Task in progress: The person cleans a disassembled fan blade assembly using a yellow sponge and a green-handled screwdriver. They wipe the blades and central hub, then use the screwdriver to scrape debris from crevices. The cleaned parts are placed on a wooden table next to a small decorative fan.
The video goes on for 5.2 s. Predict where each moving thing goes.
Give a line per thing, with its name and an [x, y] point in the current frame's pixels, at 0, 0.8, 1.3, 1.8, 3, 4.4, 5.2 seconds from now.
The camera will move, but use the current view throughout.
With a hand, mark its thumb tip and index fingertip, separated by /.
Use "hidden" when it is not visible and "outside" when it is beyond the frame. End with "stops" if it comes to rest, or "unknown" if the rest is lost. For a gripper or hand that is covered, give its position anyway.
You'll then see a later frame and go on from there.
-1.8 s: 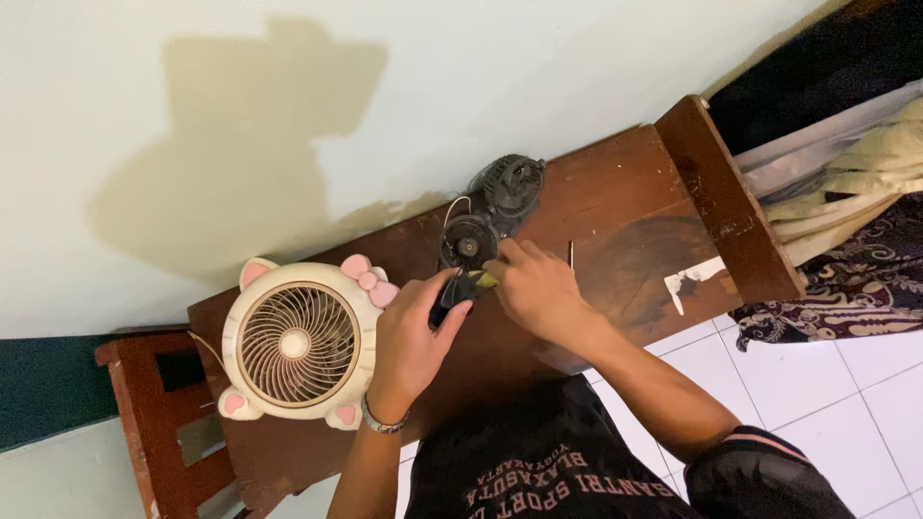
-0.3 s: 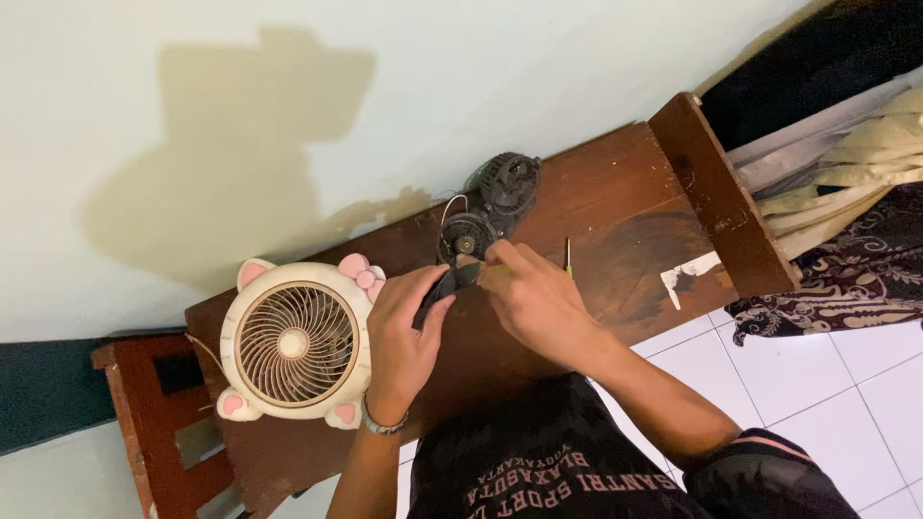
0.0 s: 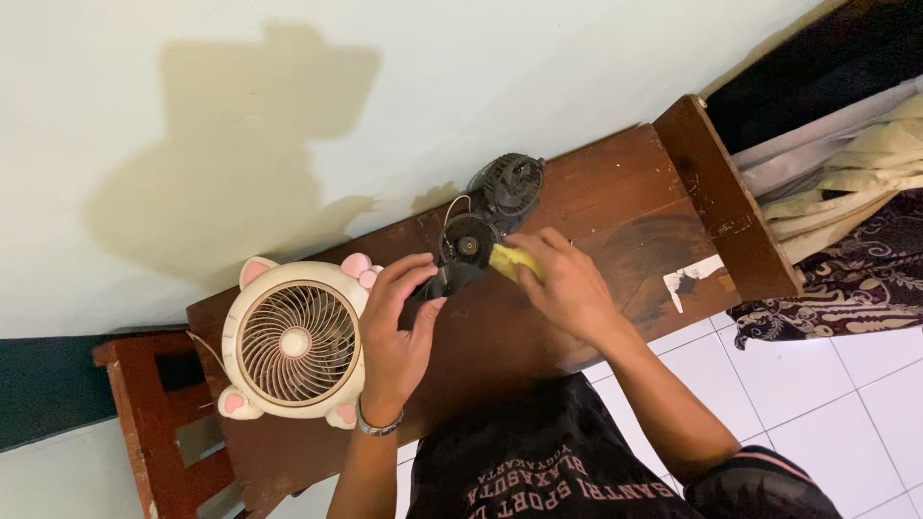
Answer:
black plastic fan blade: [446, 280] [462, 310] [458, 313] [463, 308] [463, 330] [470, 280] [439, 255]
yellow sponge: [515, 261] [500, 279] [482, 304] [484, 262] [488, 296] [511, 258] [506, 261]
left hand: [442, 299]/[429, 270] [457, 313]/[448, 291] [462, 318]/[455, 276] [465, 313]/[450, 271] [481, 341]/[473, 297] [457, 287]/[454, 288] [422, 269]/[421, 256]
right hand: [520, 271]/[510, 240] [512, 295]/[484, 273] [489, 314]/[478, 291] [494, 270]/[496, 244] [488, 309]/[473, 284] [498, 272]/[495, 250] [518, 281]/[515, 244]

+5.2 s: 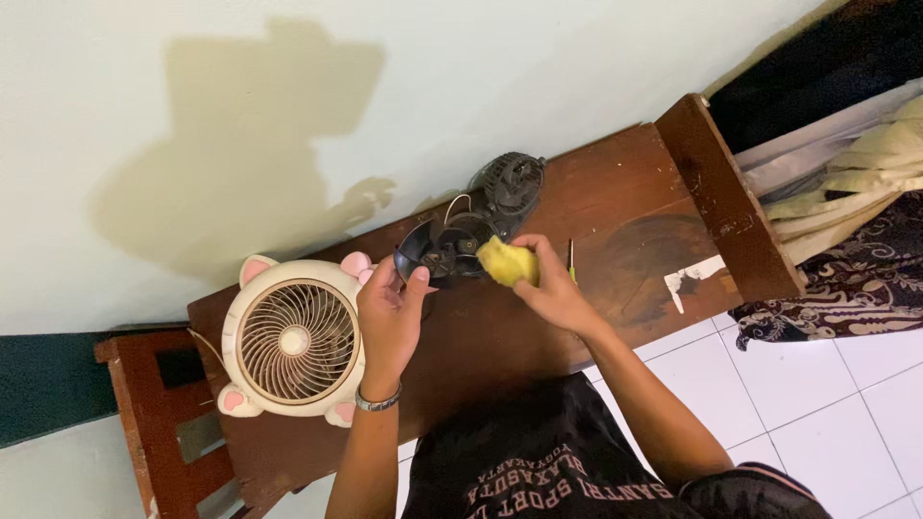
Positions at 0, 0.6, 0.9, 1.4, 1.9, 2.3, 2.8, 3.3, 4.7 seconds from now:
black plastic fan blade: [441, 255] [454, 269] [436, 267] [448, 270] [427, 262] [408, 282] [437, 280] [441, 278] [429, 261]
yellow sponge: [508, 262] [484, 261] [490, 306] [499, 245] [490, 294] [506, 252] [489, 250] [488, 247] [517, 268]
left hand: [423, 270]/[423, 256] [438, 277]/[439, 274] [421, 273]/[420, 259] [433, 272]/[434, 265] [403, 265]/[419, 266] [398, 273]/[427, 247] [436, 279]/[453, 286] [444, 281]/[451, 298] [411, 294]/[418, 229]
right hand: [519, 283]/[517, 245] [510, 288]/[486, 258] [508, 312]/[486, 289] [515, 263]/[503, 227] [502, 306]/[484, 282] [520, 259]/[523, 222] [494, 258]/[489, 240] [484, 260]/[498, 232] [517, 277]/[514, 252]

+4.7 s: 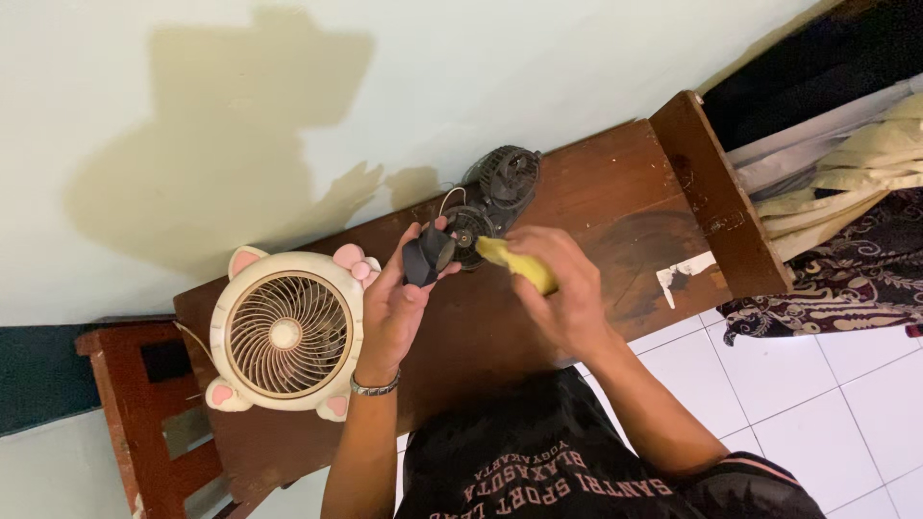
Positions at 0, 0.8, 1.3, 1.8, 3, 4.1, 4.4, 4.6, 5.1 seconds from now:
black plastic fan blade: [428, 255] [447, 255] [453, 266] [450, 267] [429, 255] [491, 219] [500, 213] [501, 214] [517, 206]
yellow sponge: [518, 262] [484, 254] [486, 280] [510, 284] [516, 271] [578, 223] [582, 225] [588, 213] [592, 193]
left hand: [411, 289]/[417, 222] [458, 279]/[439, 224] [467, 286]/[447, 236] [452, 298]/[433, 243] [409, 282]/[421, 226] [481, 226]/[487, 200] [492, 219]/[494, 194] [490, 221]/[490, 196] [510, 213]/[503, 188]
right hand: [517, 272]/[514, 246] [475, 275]/[466, 242] [472, 279]/[464, 279] [509, 262]/[491, 269] [517, 264]/[504, 249] [591, 216]/[601, 226] [591, 217]/[624, 177] [597, 210]/[638, 185] [595, 206]/[611, 187]

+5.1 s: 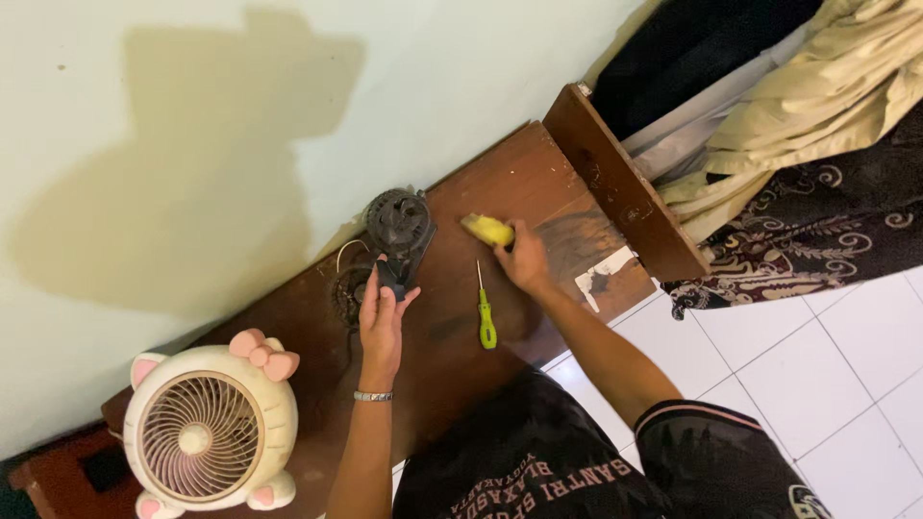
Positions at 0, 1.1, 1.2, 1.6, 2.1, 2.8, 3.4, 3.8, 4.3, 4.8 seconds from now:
black plastic fan blade: [395, 274] [413, 253] [413, 255] [410, 263] [413, 276] [430, 291] [366, 292] [376, 281] [389, 282] [372, 279]
yellow sponge: [489, 229] [477, 251] [468, 255] [435, 265] [451, 274] [473, 298] [495, 230] [434, 267] [408, 267] [447, 264]
left hand: [385, 286]/[380, 256] [401, 264]/[398, 231] [403, 270]/[397, 233] [411, 284]/[394, 244] [425, 289]/[401, 254] [439, 326]/[427, 279] [368, 308]/[351, 278] [352, 307]/[372, 269] [394, 287]/[385, 268] [361, 286]/[362, 259]
right hand: [494, 242]/[506, 220] [477, 274]/[475, 222] [462, 273]/[463, 230] [442, 278]/[429, 251] [435, 279]/[431, 279] [459, 279]/[448, 282] [500, 221]/[487, 218] [435, 279]/[427, 255] [428, 289]/[406, 272] [443, 254]/[429, 254]

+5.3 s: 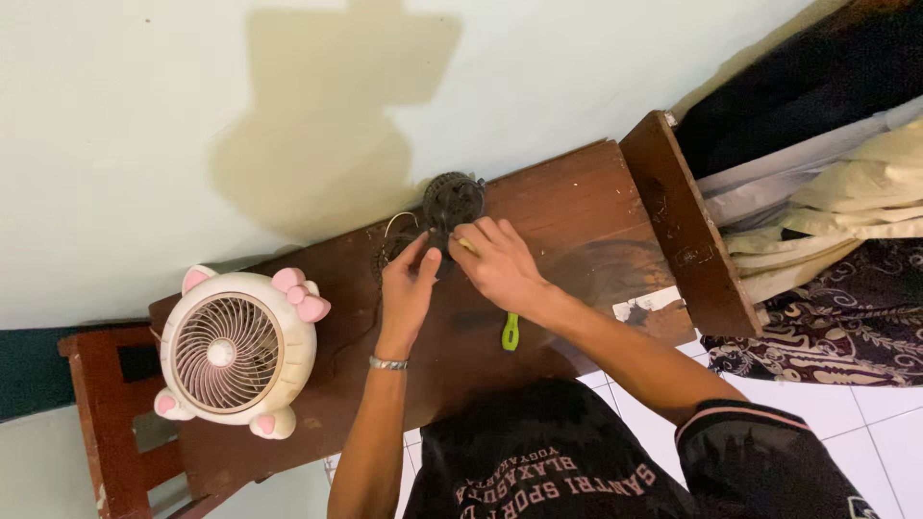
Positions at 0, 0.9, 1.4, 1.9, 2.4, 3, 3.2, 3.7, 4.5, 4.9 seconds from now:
black plastic fan blade: [434, 249] [394, 240] [413, 246] [438, 254] [458, 252] [446, 249] [447, 252] [448, 252] [448, 262] [442, 276]
yellow sponge: [467, 245] [479, 236] [475, 250] [490, 255] [503, 258] [465, 236] [460, 239] [476, 233] [463, 237] [474, 271]
left hand: [434, 254]/[427, 237] [377, 256]/[389, 222] [408, 261]/[404, 221] [446, 275]/[429, 235] [471, 280]/[454, 231] [466, 272]/[437, 215] [464, 273]/[441, 218] [462, 275]/[434, 225] [454, 285]/[445, 228] [446, 306]/[454, 243]
right hand: [463, 259]/[453, 245] [476, 226]/[466, 221] [475, 232]/[456, 233] [455, 263]/[448, 255] [501, 237]/[490, 234] [468, 250]/[459, 231] [463, 257]/[458, 246] [474, 240]/[468, 225] [473, 257]/[454, 245] [472, 299]/[458, 266]

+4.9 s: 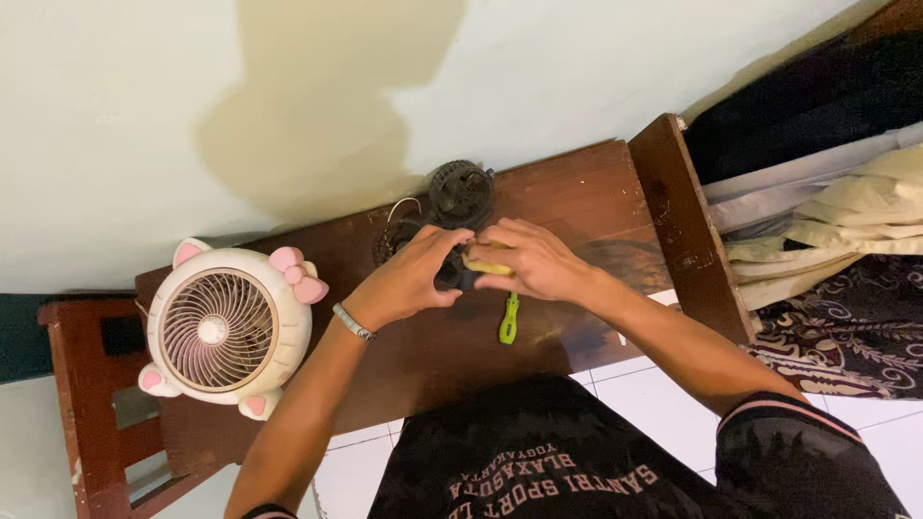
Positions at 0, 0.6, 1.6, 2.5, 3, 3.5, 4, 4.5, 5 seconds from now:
black plastic fan blade: [454, 267] [467, 242] [456, 237] [444, 225] [454, 217] [408, 210] [424, 215] stops
yellow sponge: [487, 264] [503, 251] [490, 256] [500, 258] [488, 258] [448, 244] [461, 251] stops
green-handled screwdriver: [512, 303] [512, 303] [512, 303] [512, 303] [512, 303] [512, 303] [512, 285] [481, 259] [466, 256]
left hand: [456, 297]/[469, 234] [469, 265]/[438, 195] [471, 255]/[456, 202] [459, 240]/[435, 190] [476, 236]/[456, 204] [429, 226]/[410, 207] [445, 233]/[431, 215] stops
right hand: [483, 292]/[472, 258] [499, 256]/[494, 234] [480, 259]/[479, 240] [510, 232]/[493, 231] [494, 236]/[492, 229] [509, 292]/[531, 305] [509, 290]/[520, 288] [533, 294]/[533, 258] [515, 292]/[510, 255]

